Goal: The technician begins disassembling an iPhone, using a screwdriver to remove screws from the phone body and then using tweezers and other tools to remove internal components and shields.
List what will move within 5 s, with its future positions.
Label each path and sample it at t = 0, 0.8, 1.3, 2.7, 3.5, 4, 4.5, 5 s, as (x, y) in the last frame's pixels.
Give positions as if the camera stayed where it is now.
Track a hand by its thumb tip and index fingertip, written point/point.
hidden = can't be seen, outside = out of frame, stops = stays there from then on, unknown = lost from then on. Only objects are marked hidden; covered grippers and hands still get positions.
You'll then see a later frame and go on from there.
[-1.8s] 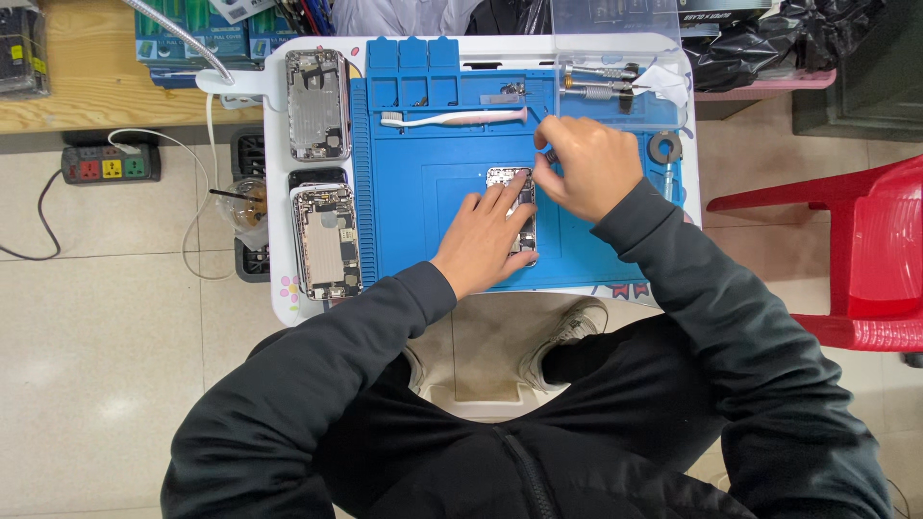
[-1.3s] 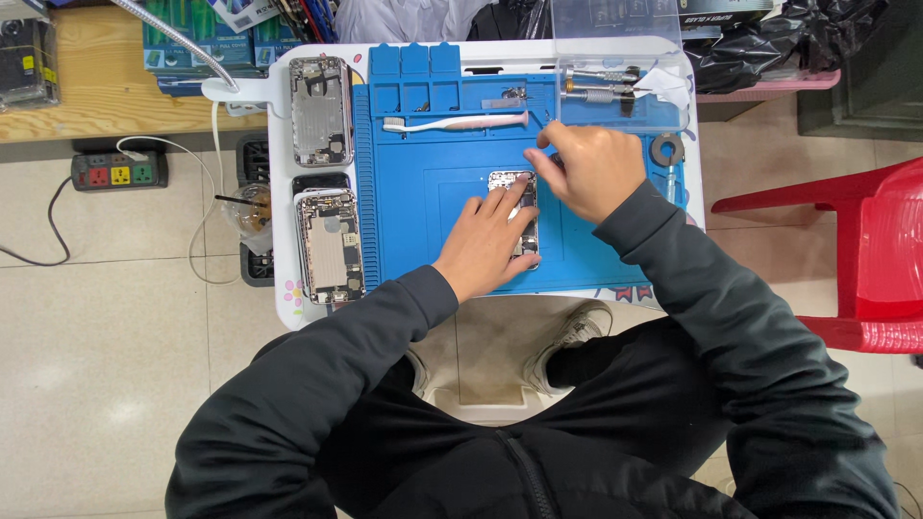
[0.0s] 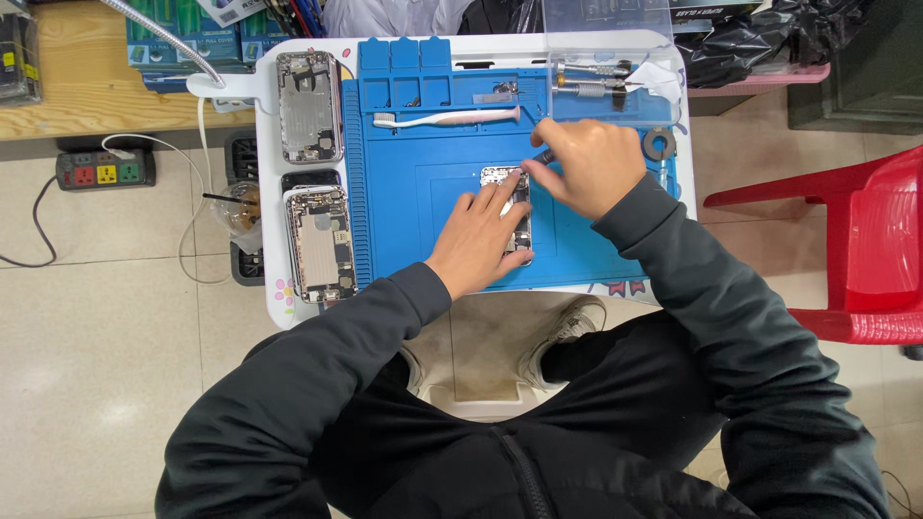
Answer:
silver precision screwdriver: (547, 156) (582, 127) (590, 97) (589, 116) stops
curved metal tweezers: hidden hidden hidden (618, 170) (569, 167) (552, 189) stops
left hand: (531, 253)/(525, 211) (533, 253)/(524, 210) (532, 253)/(524, 209) (530, 262)/(521, 204) (532, 262)/(514, 184) stops
right hand: (535, 160)/(539, 145) (551, 129)/(571, 124) (593, 97)/(605, 105) (616, 180)/(626, 186) (562, 160)/(560, 149) (537, 182)/(536, 188) stops

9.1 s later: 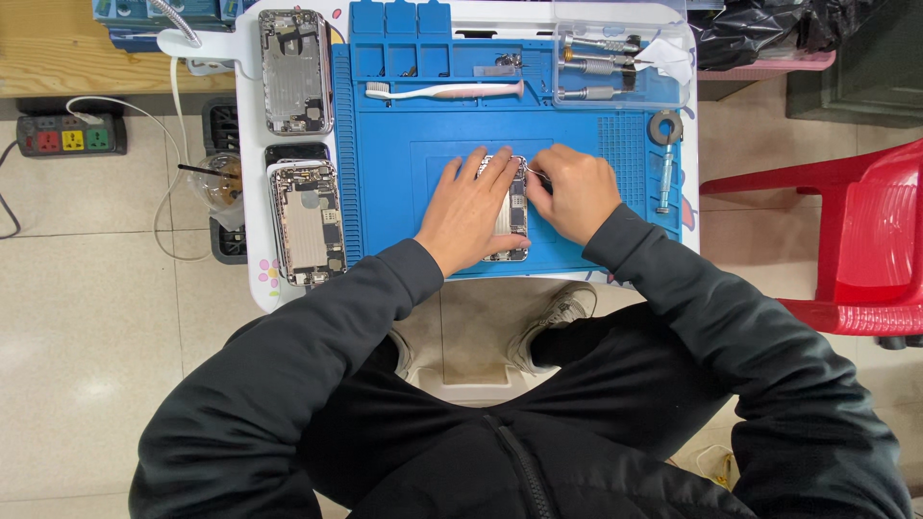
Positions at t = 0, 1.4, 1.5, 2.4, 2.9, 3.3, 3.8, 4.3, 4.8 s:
curved metal tweezers: (541, 176) (536, 172) (536, 172) (570, 143) (582, 150) (583, 147) (570, 155) stops
right hand: (530, 169)/(536, 176) (539, 170)/(536, 171) (539, 169)/(536, 170) (575, 150)/(565, 134) (572, 146)/(571, 138) (552, 152)/(553, 139) (542, 163)/(542, 155) stops

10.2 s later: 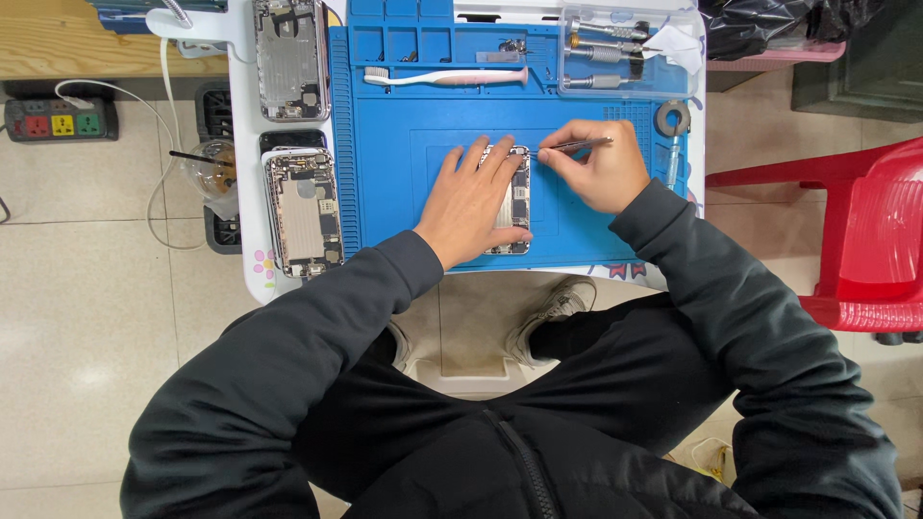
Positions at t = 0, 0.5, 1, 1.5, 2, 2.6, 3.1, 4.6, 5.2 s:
curved metal tweezers: (573, 146) (572, 148) (573, 146) (573, 144) (573, 147) (576, 143) (571, 148) (587, 130) (577, 136)
right hand: (546, 150)/(543, 146) (545, 151)/(542, 148) (544, 152)/(542, 147) (544, 152)/(543, 147) (544, 153)/(543, 148) (544, 149)/(542, 147) (543, 153)/(541, 150) (574, 124)/(556, 115) (564, 131)/(562, 103)

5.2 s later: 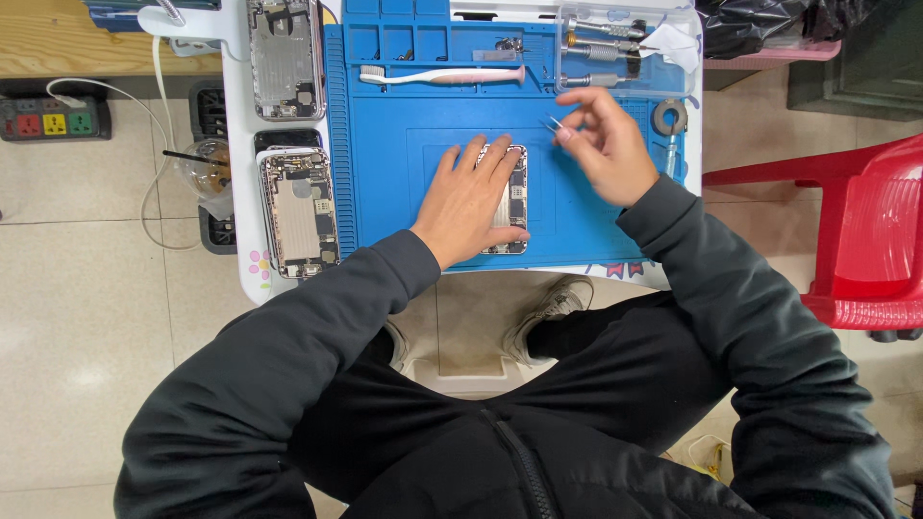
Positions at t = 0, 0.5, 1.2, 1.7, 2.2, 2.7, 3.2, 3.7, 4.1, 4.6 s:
curved metal tweezers: (574, 136) (558, 153) (537, 143) (532, 141) (535, 140) (544, 140) (542, 139) (550, 134) (544, 146) (533, 146)
left hand: (529, 237)/(517, 150) (528, 240)/(516, 155) (528, 239)/(516, 158) (528, 238)/(521, 163) (529, 237)/(522, 156) (529, 237)/(522, 156) (529, 237)/(522, 157) (529, 240)/(515, 159) (527, 237)/(508, 150) (524, 239)/(510, 122)
right hand: (562, 130)/(559, 102) (546, 148)/(549, 149) (546, 144)/(546, 143) (536, 132)/(543, 137) (536, 131)/(535, 132) (537, 137)/(535, 135) (538, 134)/(536, 134) (547, 133)/(544, 131) (527, 154)/(526, 142) (528, 151)/(527, 148)

